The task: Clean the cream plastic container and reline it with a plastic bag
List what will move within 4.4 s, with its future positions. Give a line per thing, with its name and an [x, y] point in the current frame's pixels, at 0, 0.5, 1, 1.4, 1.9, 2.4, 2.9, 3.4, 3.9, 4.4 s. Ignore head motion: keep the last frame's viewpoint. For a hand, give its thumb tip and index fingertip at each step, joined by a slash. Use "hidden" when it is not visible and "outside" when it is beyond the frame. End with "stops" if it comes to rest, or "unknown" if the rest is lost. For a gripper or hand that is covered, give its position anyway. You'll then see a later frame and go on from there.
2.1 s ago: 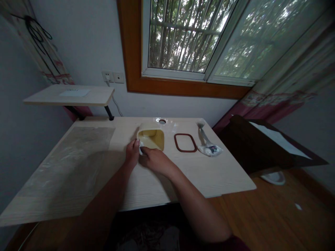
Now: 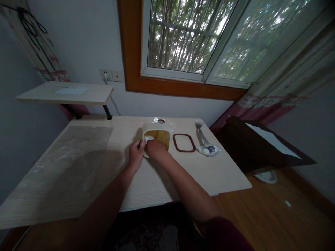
cream plastic container: [157, 137] [153, 138] [148, 137] [150, 137] [151, 137] stops
white wiping tissue: [149, 139] [148, 146] [140, 146] [142, 143] [143, 140] [141, 141] [141, 140] [141, 138] stops
left hand: [144, 140]/[145, 147] [141, 139]/[142, 146] [135, 138]/[136, 145] [137, 139]/[136, 147] [139, 140]/[137, 148] stops
right hand: [147, 145]/[149, 147] [147, 157]/[149, 154] [145, 155]/[141, 151] [146, 151]/[141, 148] [145, 146]/[140, 145] [143, 144]/[140, 143] [142, 143]/[141, 143] [140, 141]/[142, 142] [144, 142]/[146, 142] [143, 142]/[146, 143]

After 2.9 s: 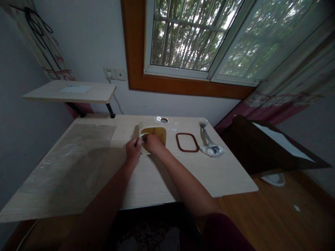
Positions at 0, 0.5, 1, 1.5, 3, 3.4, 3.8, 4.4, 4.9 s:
right hand: [144, 142]/[143, 142] [142, 140]/[145, 141] [146, 141]/[149, 141] [146, 141]/[148, 142] [145, 143]/[146, 145] stops

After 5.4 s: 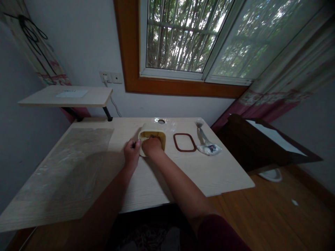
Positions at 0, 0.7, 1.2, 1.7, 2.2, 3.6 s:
cream plastic container: [152, 139] [150, 139] [146, 138] [144, 136] [144, 137] [147, 133]
white wiping tissue: hidden hidden [140, 140] [138, 142] hidden [149, 144]
left hand: [138, 141]/[136, 148] [137, 141]/[136, 147] [133, 140]/[135, 146] [129, 139]/[134, 141] [130, 139]/[135, 140] [136, 139]/[135, 140]
right hand: [144, 144]/[146, 146] [144, 142]/[145, 142] [141, 149]/[141, 149] [138, 148]/[140, 148] [139, 147]/[140, 145] [156, 150]/[151, 149]

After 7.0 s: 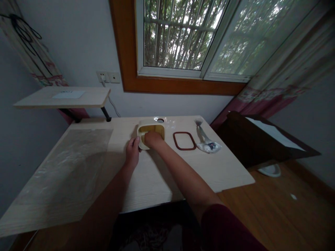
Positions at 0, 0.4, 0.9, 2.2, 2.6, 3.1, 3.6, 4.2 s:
white wiping tissue: hidden [141, 137] [141, 147] [150, 144] [142, 143] [149, 143] [143, 145] [140, 145]
right hand: [145, 139]/[147, 139] [141, 141]/[141, 139] [146, 153]/[143, 149] [152, 153]/[150, 146] [142, 155]/[141, 145] [149, 155]/[148, 146] [147, 156]/[143, 146] [145, 159]/[141, 147]

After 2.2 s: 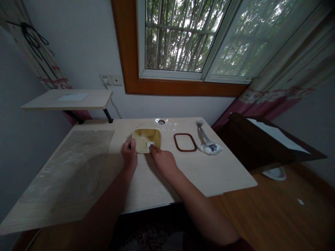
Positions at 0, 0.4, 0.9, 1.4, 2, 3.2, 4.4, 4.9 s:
white wiping tissue: [150, 145] [143, 144] [150, 144] [144, 146] [141, 146] [151, 144] [143, 137] [143, 139]
right hand: [153, 154]/[151, 147] [143, 156]/[141, 146] [150, 156]/[149, 147] [148, 157]/[143, 147] [146, 160]/[141, 148] [154, 157]/[150, 147] [140, 143]/[143, 143] [143, 141]/[149, 137]

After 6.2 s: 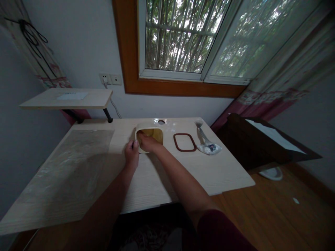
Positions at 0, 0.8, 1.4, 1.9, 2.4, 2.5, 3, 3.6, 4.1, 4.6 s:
white wiping tissue: [140, 133] [142, 137] [142, 138] [141, 139] [140, 150] [139, 148] hidden hidden [140, 146] [142, 147]
left hand: [136, 142]/[138, 147] [135, 141]/[137, 147] [137, 142]/[139, 147] [137, 142]/[138, 147] [136, 140]/[138, 146] [135, 140]/[137, 145] [135, 140]/[138, 144] [135, 141]/[138, 145] [134, 141]/[137, 145] [133, 139]/[140, 138]
right hand: [138, 142]/[138, 136] [141, 142]/[143, 143] unknown

